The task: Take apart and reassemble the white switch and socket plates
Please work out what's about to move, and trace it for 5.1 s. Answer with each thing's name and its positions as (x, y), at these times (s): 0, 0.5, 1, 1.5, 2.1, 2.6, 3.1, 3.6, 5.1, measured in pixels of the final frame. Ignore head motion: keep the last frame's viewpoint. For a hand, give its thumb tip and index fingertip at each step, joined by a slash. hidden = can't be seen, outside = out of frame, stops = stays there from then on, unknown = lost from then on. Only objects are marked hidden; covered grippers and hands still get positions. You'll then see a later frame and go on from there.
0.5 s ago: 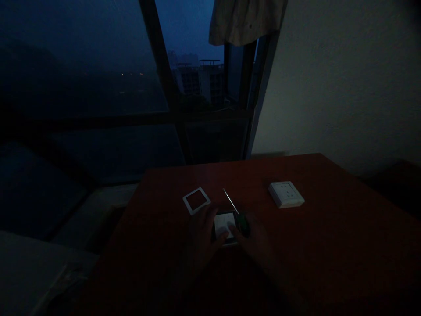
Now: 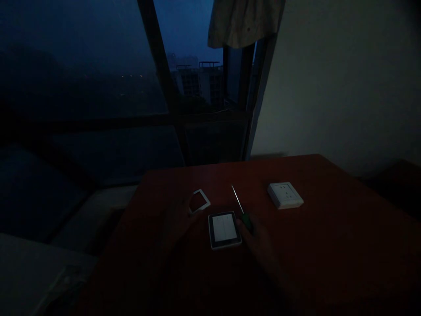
white square switch cover frame: (198, 202) (224, 224) (225, 227) (226, 227) (254, 201) (264, 196) stops
white rocker switch body: (224, 229) (224, 229) (225, 229) (226, 229) (254, 203) (264, 197) stops
green-handled screwdriver: (243, 213) (247, 212) (243, 213) (240, 214) (283, 223) (296, 230) (289, 232) (285, 218) (281, 211)
left hand: (200, 209)/(196, 193) (223, 244)/(223, 211) (227, 249)/(225, 216) (226, 248)/(223, 214) (258, 217)/(253, 191) (268, 211)/(262, 187) (261, 204)/(256, 184) (229, 219)/(232, 207) (232, 222)/(236, 212)
right hand: (240, 220)/(238, 221) (243, 218)/(240, 223) (239, 222)/(240, 225) (239, 223)/(238, 224) (282, 230)/(279, 226) (299, 237)/(292, 235) (295, 239)/(287, 236) (294, 222)/(283, 214) (294, 219)/(283, 210)

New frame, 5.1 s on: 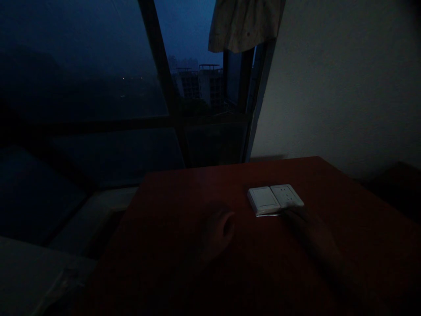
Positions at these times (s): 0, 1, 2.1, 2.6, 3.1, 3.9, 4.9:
left hand: (232, 225)/(236, 214) (233, 224)/(234, 213) (222, 217)/(226, 219) (223, 215)/(227, 216) (222, 214)/(228, 214) (222, 216)/(228, 218) (223, 217)/(226, 224)
right hand: (295, 222)/(284, 212) (252, 220)/(246, 221) (224, 211)/(223, 218) (225, 212)/(222, 214) (225, 213)/(222, 216) (224, 213)/(223, 216) (223, 213)/(224, 219)

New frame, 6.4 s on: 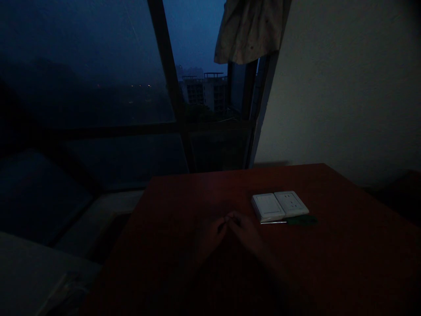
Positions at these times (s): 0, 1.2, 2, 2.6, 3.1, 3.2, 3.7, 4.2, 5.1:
left hand: (226, 225)/(229, 227) (229, 220)/(230, 233) (229, 222)/(231, 232) (225, 214)/(225, 223) (226, 216)/(224, 223) stops
right hand: (227, 218)/(225, 223) (226, 217)/(228, 227) (227, 218)/(228, 226) (225, 220)/(225, 228) (226, 222)/(224, 231) (226, 222)/(224, 231) (227, 222)/(223, 223) (226, 224)/(221, 228) (226, 223)/(225, 233)

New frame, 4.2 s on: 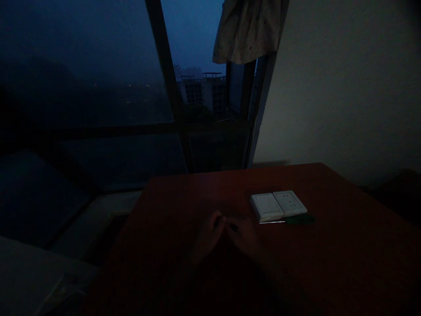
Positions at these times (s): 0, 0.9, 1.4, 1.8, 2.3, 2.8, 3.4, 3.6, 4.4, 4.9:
right hand: (225, 225)/(220, 228) (225, 223)/(224, 234) (226, 216)/(226, 229) (226, 217)/(229, 227) (225, 218)/(231, 226) (225, 220)/(226, 225) (224, 222)/(225, 222) (225, 219)/(225, 222) (225, 220)/(223, 221) (226, 216)/(225, 222)

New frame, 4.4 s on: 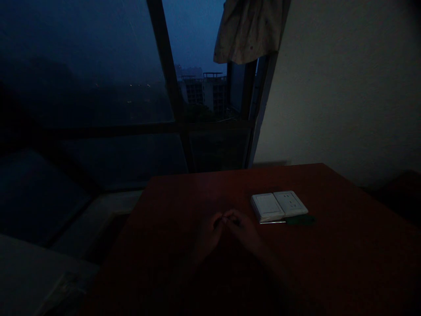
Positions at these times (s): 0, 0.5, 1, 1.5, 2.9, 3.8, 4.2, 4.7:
white square switch cover frame: (266, 205) (266, 205) (266, 205) (266, 205) (266, 205) (266, 205) (266, 205) (225, 216)
white rocker switch body: (266, 207) (266, 207) (266, 207) (266, 207) (266, 207) (266, 207) (266, 206) (225, 217)
white socket plate: (290, 204) (290, 204) (290, 204) (290, 204) (290, 204) (290, 204) (287, 205) (249, 214)
green-handled screwdriver: (287, 221) (287, 221) (287, 221) (287, 221) (288, 225) (316, 196) (303, 198) (263, 208)
left hand: (224, 219)/(227, 220) (225, 220)/(227, 222) (225, 222)/(226, 225) (225, 223)/(227, 225) (231, 226)/(235, 227) (256, 224)/(253, 195) (267, 220)/(257, 194) (222, 233)/(220, 204)
right hand: (225, 220)/(223, 221) (226, 216)/(225, 222) (226, 217)/(227, 224) (226, 218)/(226, 223) (301, 235)/(292, 222) (312, 201)/(310, 199) (295, 200)/(296, 209) (258, 211)/(258, 218)

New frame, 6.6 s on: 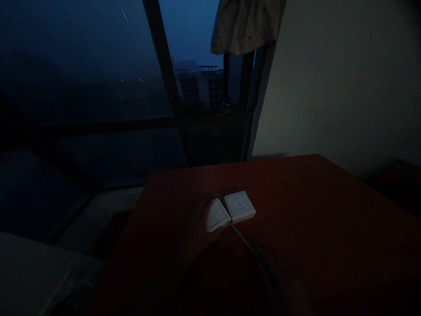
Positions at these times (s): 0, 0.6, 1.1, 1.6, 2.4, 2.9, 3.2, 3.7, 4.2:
white square switch cover frame: (217, 215) (217, 215) (217, 214) (216, 214) (215, 212) (197, 201) (203, 198) stops
white rocker switch body: (217, 216) (217, 215) (217, 216) (216, 216) (222, 225) (221, 223) (221, 223) (222, 223) (225, 225)
green-handled screwdriver: (253, 250) (251, 253) (251, 253) (247, 251) (253, 247) (254, 248) (254, 248) (258, 246) (262, 238)
left hand: (220, 228)/(214, 201) (220, 227)/(214, 201) (220, 227)/(215, 200) (218, 226)/(214, 200) (217, 222)/(213, 199) (202, 206)/(195, 191) (209, 205)/(205, 190) (214, 213)/(213, 198) (228, 233)/(226, 210)
right hand: (261, 268)/(253, 251) (259, 271)/(253, 253) (259, 271)/(252, 253) (261, 263)/(251, 251) (262, 260)/(255, 248) (262, 264)/(256, 248) (264, 264)/(257, 248) (267, 258)/(262, 246) (274, 247)/(262, 239)

